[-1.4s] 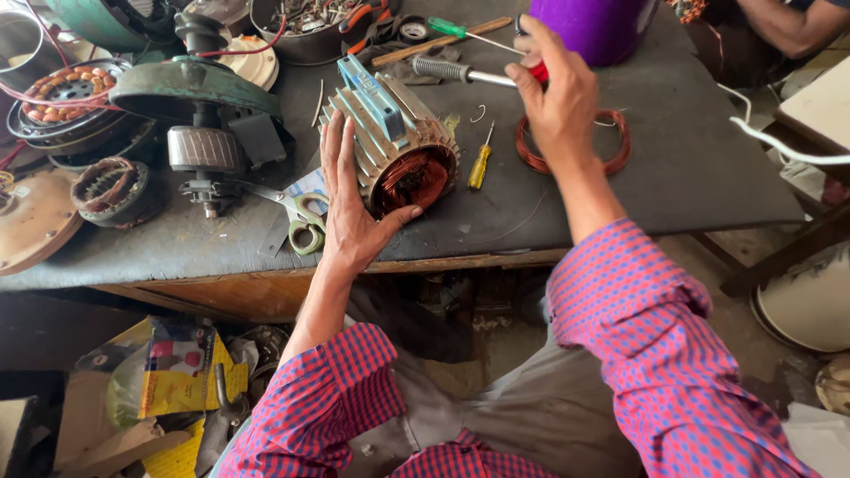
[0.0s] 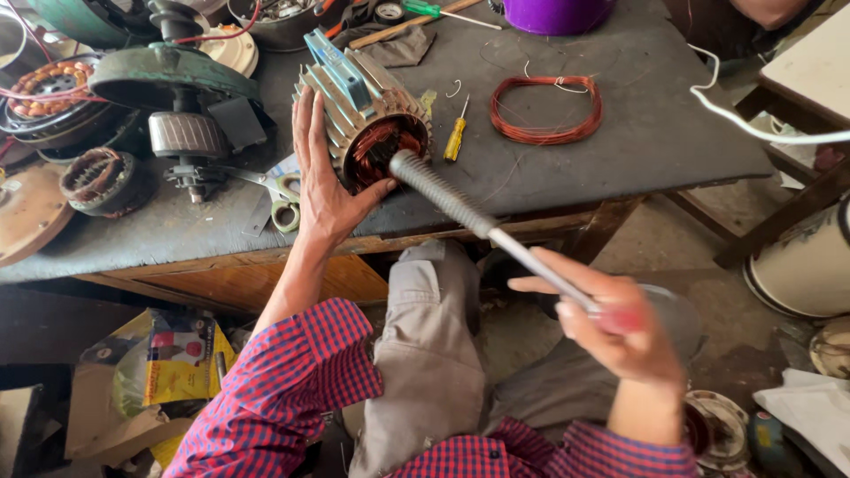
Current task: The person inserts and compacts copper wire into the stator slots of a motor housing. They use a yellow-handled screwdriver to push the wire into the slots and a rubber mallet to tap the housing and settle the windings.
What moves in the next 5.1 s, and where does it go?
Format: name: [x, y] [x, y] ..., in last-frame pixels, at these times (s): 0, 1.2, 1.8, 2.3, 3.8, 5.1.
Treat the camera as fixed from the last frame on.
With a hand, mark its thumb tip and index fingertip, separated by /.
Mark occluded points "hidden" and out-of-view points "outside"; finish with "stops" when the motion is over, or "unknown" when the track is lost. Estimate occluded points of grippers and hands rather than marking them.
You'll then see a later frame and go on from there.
red-headed mallet with grey grip: [502, 239] [404, 182] [400, 184] [412, 179] [407, 176] [424, 194]
right hand: [567, 317]/[546, 255] [426, 232]/[421, 184] [426, 237]/[417, 186] [445, 234]/[433, 191] [433, 225]/[426, 184] [460, 250]/[449, 208]

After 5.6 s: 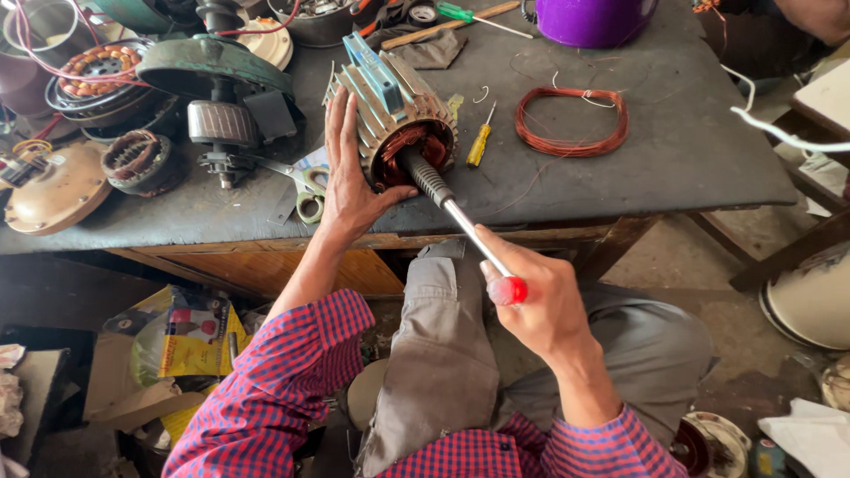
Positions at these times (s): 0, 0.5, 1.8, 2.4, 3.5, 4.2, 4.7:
red-headed mallet with grey grip: [453, 210] [441, 186] [439, 189] [570, 108] [493, 59] stops
left hand: [419, 195]/[348, 97] [418, 194]/[350, 96] [417, 189]/[350, 93] [416, 195]/[351, 103] [415, 181]/[351, 122] [404, 148]/[339, 101] [405, 144]/[343, 95]
right hand: [485, 267]/[479, 227] [470, 245]/[469, 205] [472, 245]/[460, 200] [594, 184]/[598, 162] [472, 149]/[471, 102] [438, 121]/[438, 85] [444, 116]/[442, 85]

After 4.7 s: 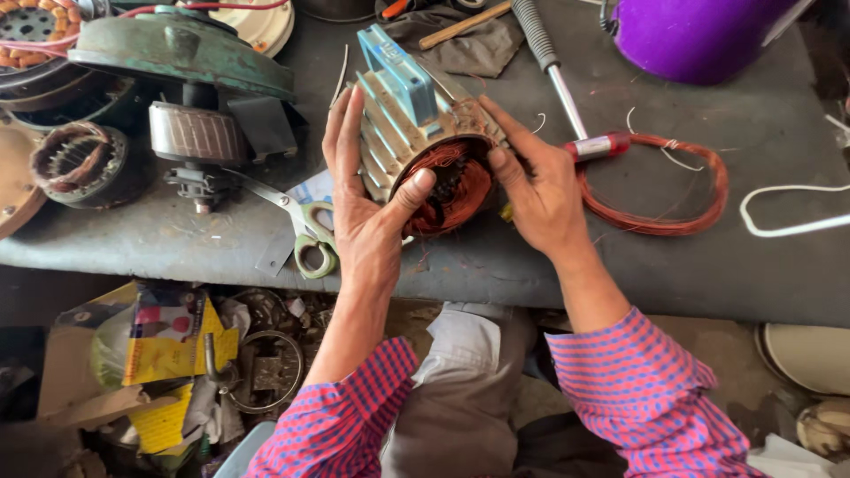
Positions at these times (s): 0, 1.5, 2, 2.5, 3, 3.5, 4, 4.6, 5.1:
yellow-handled screwdriver: [509, 210] [568, 167] [496, 185] [487, 187] [486, 187] [461, 175] [511, 196] [502, 203] [499, 199]
left hand: [437, 181]/[361, 102] [435, 195]/[352, 85] [437, 189]/[351, 72] [440, 189]/[353, 81] stops
right hand: [491, 151]/[487, 98] [564, 172]/[563, 155] [481, 192]/[543, 158] [474, 197]/[530, 176] [473, 194]/[523, 171] [457, 184]/[478, 138] [492, 195]/[568, 168] [485, 205]/[538, 193] [482, 201]/[534, 192]

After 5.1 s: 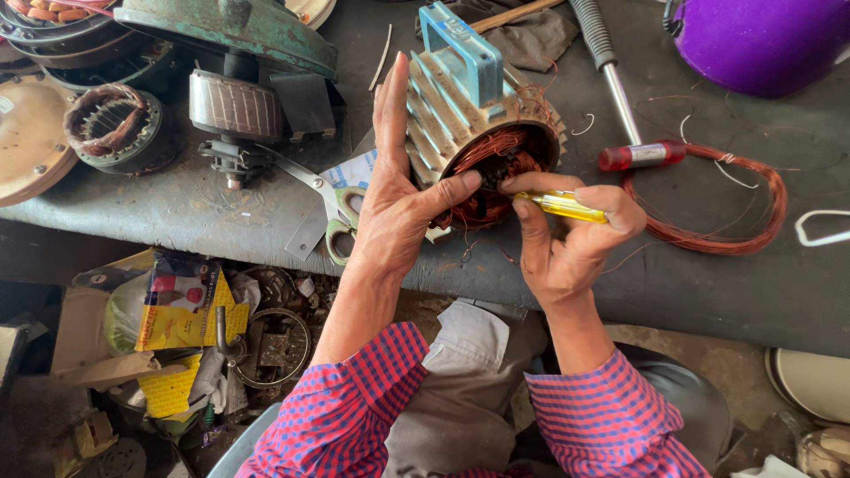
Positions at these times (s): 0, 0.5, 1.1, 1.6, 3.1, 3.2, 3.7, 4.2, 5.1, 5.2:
yellow-handled screwdriver: [545, 200] [529, 188] [551, 191] [546, 195] [533, 169] [559, 178] [559, 189] [547, 208] [517, 262] [517, 262]
finned motor housing with copper windings: [481, 127] [481, 130] [477, 127] [477, 127] [473, 122] [472, 119] [475, 125] [475, 136] [458, 152] [456, 150]
left hand: [484, 185]/[400, 68] [488, 195]/[404, 75] [482, 186]/[398, 70] [482, 190]/[399, 72] [479, 176]/[393, 56] [474, 171]/[392, 51] [480, 186]/[393, 69] [481, 214]/[394, 94] [462, 251]/[393, 118] [461, 250]/[392, 117]
right hand: [520, 200]/[577, 196] [505, 188]/[544, 168] [528, 192]/[579, 184] [523, 195]/[576, 188] [503, 170]/[542, 155] [526, 169]/[582, 158] [531, 185]/[587, 187] [523, 208]/[582, 206] [495, 257]/[525, 254] [493, 255]/[523, 255]

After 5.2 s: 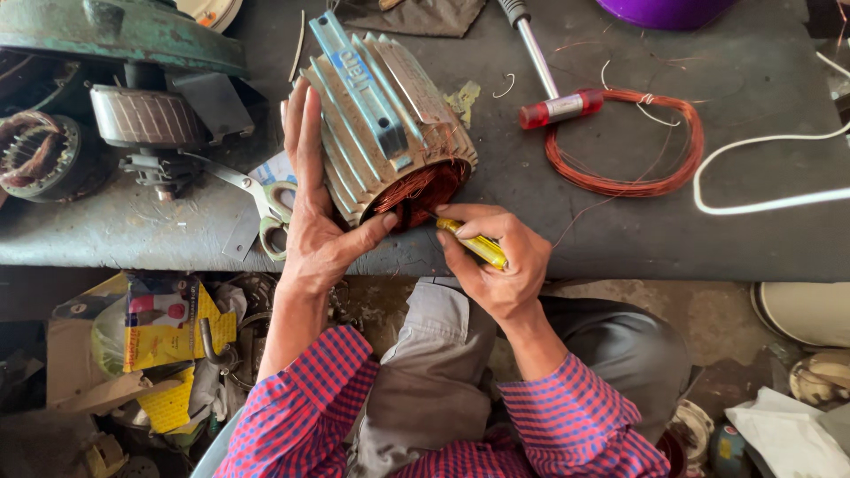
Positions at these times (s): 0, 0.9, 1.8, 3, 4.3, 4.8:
yellow-handled screwdriver: [464, 234] [452, 242] [446, 243] [469, 168] [479, 124] [479, 124]
finned motor housing with copper windings: [382, 130] [383, 128] [381, 128] [368, 83] [384, 98] [388, 91]
left hand: [404, 230]/[312, 105] [398, 222]/[307, 101] [397, 218]/[309, 100] [340, 45]/outside [421, 218]/[452, 148] [427, 209]/[491, 158]
right hand: [440, 230]/[466, 225] [431, 233]/[437, 222] [424, 233]/[422, 218] [462, 174]/[461, 152] [397, 188]/[402, 172] [422, 192]/[434, 171]

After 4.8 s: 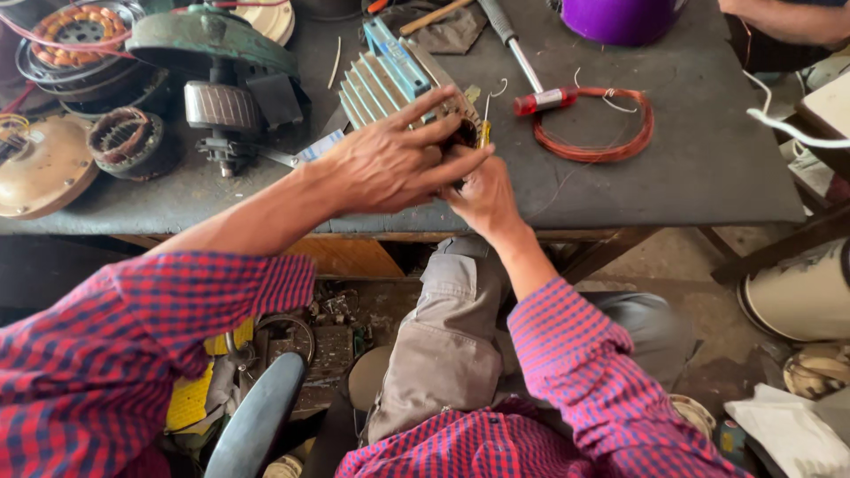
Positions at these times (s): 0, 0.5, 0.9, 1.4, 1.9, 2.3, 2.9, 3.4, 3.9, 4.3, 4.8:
finned motor housing with copper windings: [405, 100] [406, 100] [403, 99] [418, 122] [397, 123] [373, 130] [403, 108] [381, 121] [380, 119] [384, 118] [388, 118]
left hand: [437, 196]/[489, 148] [453, 186]/[511, 135] [450, 179]/[496, 133] [449, 89]/[448, 12] [375, 75]/[377, 32] [292, 98]/[296, 63] [317, 107]/[328, 77] [310, 149]/[303, 105] [401, 181]/[311, 139] [395, 181]/[318, 135] [396, 182]/[323, 138]
right hand: [431, 187]/[442, 168] [430, 184]/[440, 154] [430, 179]/[439, 149] [492, 124]/[492, 115] [463, 78]/[447, 91] [436, 70]/[390, 80] [476, 66]/[447, 26] [421, 70]/[395, 43] [419, 200]/[427, 170] [409, 191]/[417, 179] [401, 192]/[424, 178]

